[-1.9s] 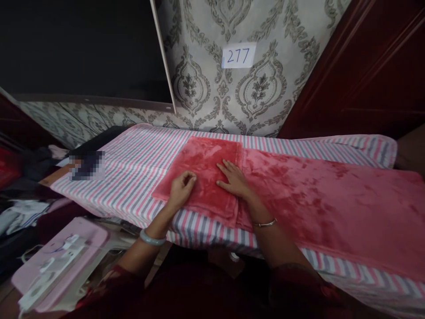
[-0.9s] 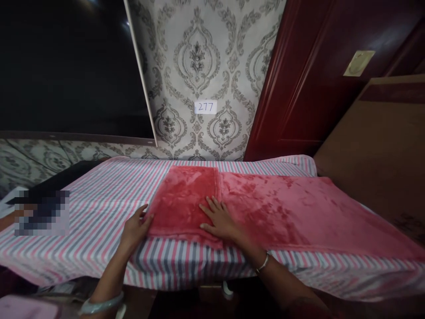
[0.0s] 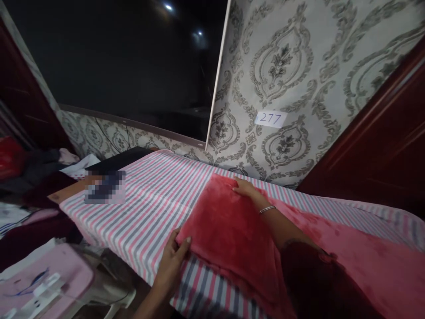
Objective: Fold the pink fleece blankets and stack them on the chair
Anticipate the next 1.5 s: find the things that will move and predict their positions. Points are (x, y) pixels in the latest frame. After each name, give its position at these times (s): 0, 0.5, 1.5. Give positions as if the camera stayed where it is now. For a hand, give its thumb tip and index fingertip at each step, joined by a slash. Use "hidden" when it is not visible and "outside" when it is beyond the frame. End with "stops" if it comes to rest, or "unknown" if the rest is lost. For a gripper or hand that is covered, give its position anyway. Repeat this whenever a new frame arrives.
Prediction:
pink fleece blanket: (272, 239) (259, 236) (235, 232)
left hand: (192, 234)/(189, 226) (198, 236)/(190, 224) (134, 210)/(125, 198)
right hand: (233, 189)/(230, 181) (237, 191)/(236, 189) (213, 185)/(210, 176)

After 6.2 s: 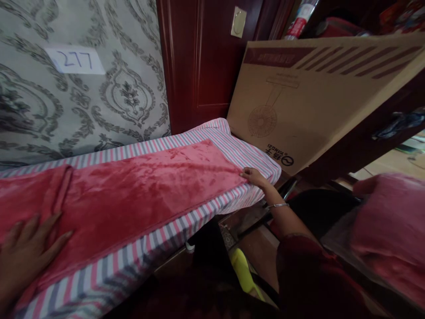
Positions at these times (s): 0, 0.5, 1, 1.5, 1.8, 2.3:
pink fleece blanket: (110, 199) (111, 201) (119, 191) (161, 186) (181, 188) (181, 188)

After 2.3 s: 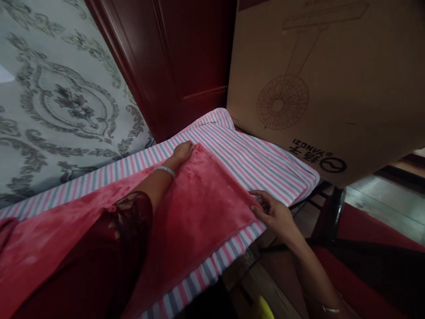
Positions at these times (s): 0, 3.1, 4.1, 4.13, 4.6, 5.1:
pink fleece blanket: (166, 226) outside outside outside outside outside
left hand: (194, 146)/(192, 145) (113, 212)/(96, 195) (49, 225)/(43, 207) (47, 230)/(42, 213) (57, 222)/(45, 204) (59, 212)/(50, 208)
right hand: (250, 206)/(248, 193) (111, 317)/(84, 304) outside outside outside outside

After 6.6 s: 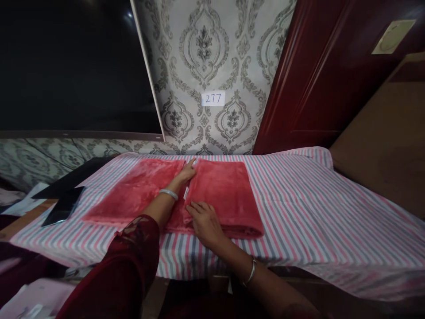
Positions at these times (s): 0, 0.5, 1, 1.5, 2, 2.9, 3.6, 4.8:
right hand: (194, 219)/(185, 209) (189, 223)/(183, 217) (221, 209)/(221, 192) (222, 209)/(221, 193) (229, 185)/(232, 174) (232, 166)/(231, 160) (226, 173)/(228, 167) (232, 188)/(229, 180)

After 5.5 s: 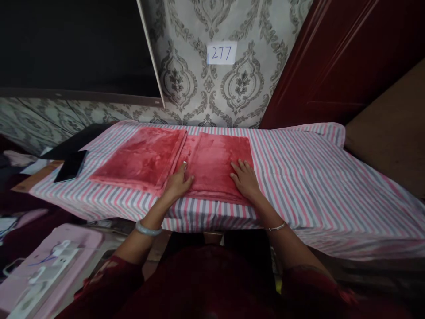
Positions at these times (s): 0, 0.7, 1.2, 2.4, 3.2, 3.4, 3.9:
left hand: (191, 177)/(187, 166) (190, 175)/(188, 162) (231, 181)/(230, 169) (204, 195)/(207, 180) (201, 200)/(205, 182) (200, 200)/(204, 182) (203, 204)/(204, 182)
right hand: (231, 174)/(231, 164) (237, 169)/(235, 160) (234, 174)/(231, 164) (251, 178)/(253, 168) (249, 176)/(250, 170) (246, 175)/(243, 173) (242, 176)/(242, 172)

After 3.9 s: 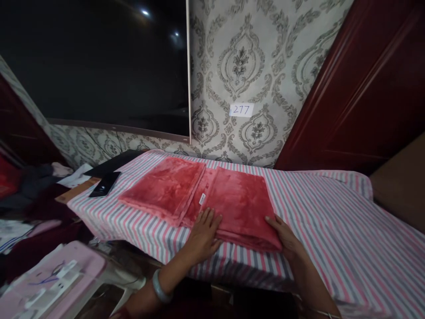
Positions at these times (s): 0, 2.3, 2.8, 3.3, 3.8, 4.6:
pink fleece blanket: (198, 197) hidden (169, 187) (167, 183) (210, 194) (211, 195)
right hand: (262, 216)/(262, 211) (262, 212)/(256, 210) (233, 211)/(230, 209) (177, 200)/(183, 194) (245, 182)/(244, 177) (246, 201)/(244, 204)

